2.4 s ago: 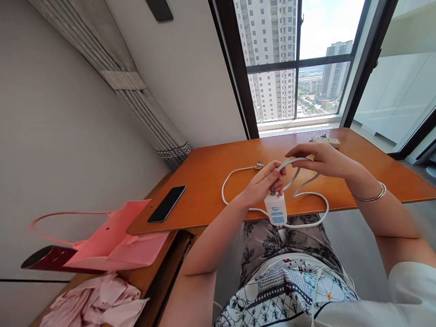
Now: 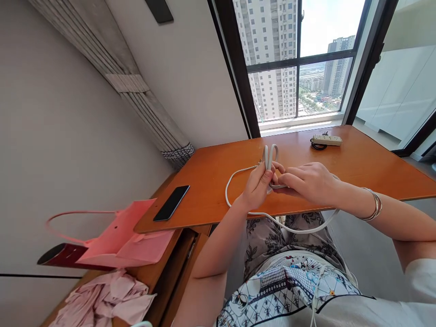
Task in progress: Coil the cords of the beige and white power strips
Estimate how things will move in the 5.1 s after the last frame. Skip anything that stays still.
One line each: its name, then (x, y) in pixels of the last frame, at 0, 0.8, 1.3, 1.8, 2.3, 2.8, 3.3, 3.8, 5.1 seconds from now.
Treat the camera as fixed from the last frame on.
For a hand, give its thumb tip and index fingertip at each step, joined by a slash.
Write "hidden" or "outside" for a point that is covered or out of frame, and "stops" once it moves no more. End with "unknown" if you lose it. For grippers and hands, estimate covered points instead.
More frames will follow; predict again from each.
white power strip with cord: (272, 186) (279, 213) (285, 211) (283, 215) (284, 219) (285, 218) (287, 209) (284, 208) (274, 189)
left hand: (274, 171)/(274, 179) (268, 167)/(267, 182) (269, 169)/(277, 178) (272, 168)/(268, 183) (277, 165)/(271, 183) (270, 159)/(269, 183) (262, 155)/(262, 182) (263, 157)/(263, 184) (240, 151)/(253, 173)
right hand: (278, 186)/(280, 184) (285, 171)/(278, 163) (276, 165)/(283, 168) (282, 167)/(284, 169) (285, 162)/(295, 173) (286, 162)/(288, 172) (292, 165)/(287, 170) (288, 165)/(285, 171) (282, 181)/(281, 160)

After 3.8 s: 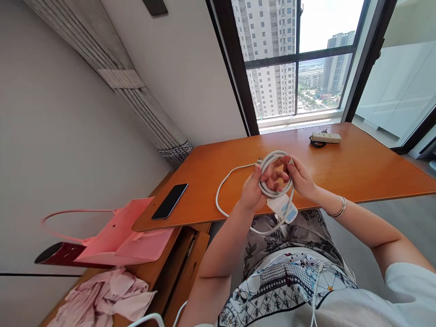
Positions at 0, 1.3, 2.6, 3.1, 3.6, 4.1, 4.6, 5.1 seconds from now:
white power strip with cord: (283, 206) (272, 187) (237, 174) (265, 195) (267, 207) (277, 204) (264, 185) (245, 164)
left hand: (261, 155)/(261, 182) (237, 149)/(251, 171) (258, 169)/(261, 162) (269, 166)/(277, 181) (270, 181)/(270, 189) (246, 160)/(258, 180) (242, 163)/(261, 156) (263, 165)/(263, 163)
right hand: (287, 163)/(284, 169) (281, 179)/(280, 158) (272, 220)/(264, 197) (280, 175)/(272, 168) (282, 160)/(271, 166) (290, 167)/(276, 169) (279, 195)/(279, 182) (281, 199)/(272, 190)

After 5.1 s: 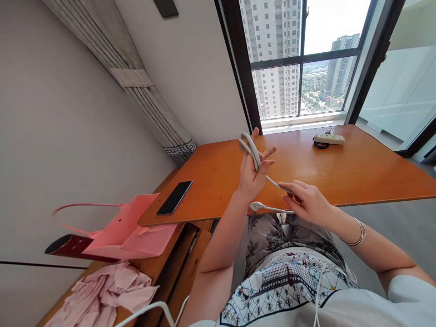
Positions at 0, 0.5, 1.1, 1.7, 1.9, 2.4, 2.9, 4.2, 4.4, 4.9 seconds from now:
white power strip with cord: (251, 162) (269, 210) (281, 203) (268, 175) (273, 175) (280, 186) (289, 210) (291, 194) (292, 177) (300, 172)
left hand: (268, 163)/(268, 161) (285, 187)/(303, 201) (243, 149)/(253, 172) (268, 165)/(268, 170) (278, 174)/(278, 176) (268, 171)/(273, 182) (253, 157)/(259, 175) (245, 156)/(255, 170) (252, 162)/(260, 174) (268, 167)/(270, 184)
right hand: (285, 198)/(276, 188) (285, 194)/(286, 174) (288, 175)/(280, 173) (283, 207)/(276, 189) (277, 213)/(276, 198) (271, 203)/(275, 177) (284, 178)/(282, 159) (299, 204)/(298, 187) (304, 180)/(300, 161) (314, 161)/(294, 164)

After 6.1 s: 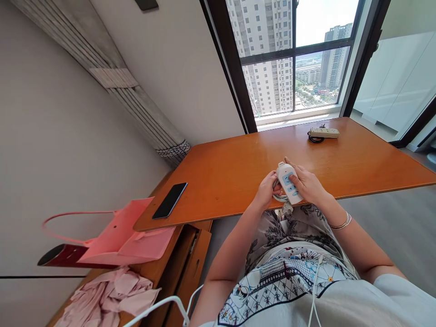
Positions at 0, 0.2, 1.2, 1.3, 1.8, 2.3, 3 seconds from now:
white power strip with cord: (289, 183) (291, 183) (296, 176) (297, 177) (299, 178) (299, 176) (336, 155)
left hand: (281, 172)/(282, 176) (279, 171)/(285, 175) (286, 173)/(290, 172) (286, 173)/(292, 174) (292, 179)/(289, 177) (295, 178)/(292, 175) (289, 178)/(285, 173)
right hand: (287, 174)/(283, 162) (284, 177)/(283, 163) (307, 170)/(304, 166) (308, 171)/(305, 165) (310, 168)/(307, 162) (308, 168)/(308, 164) (341, 149)/(345, 147)

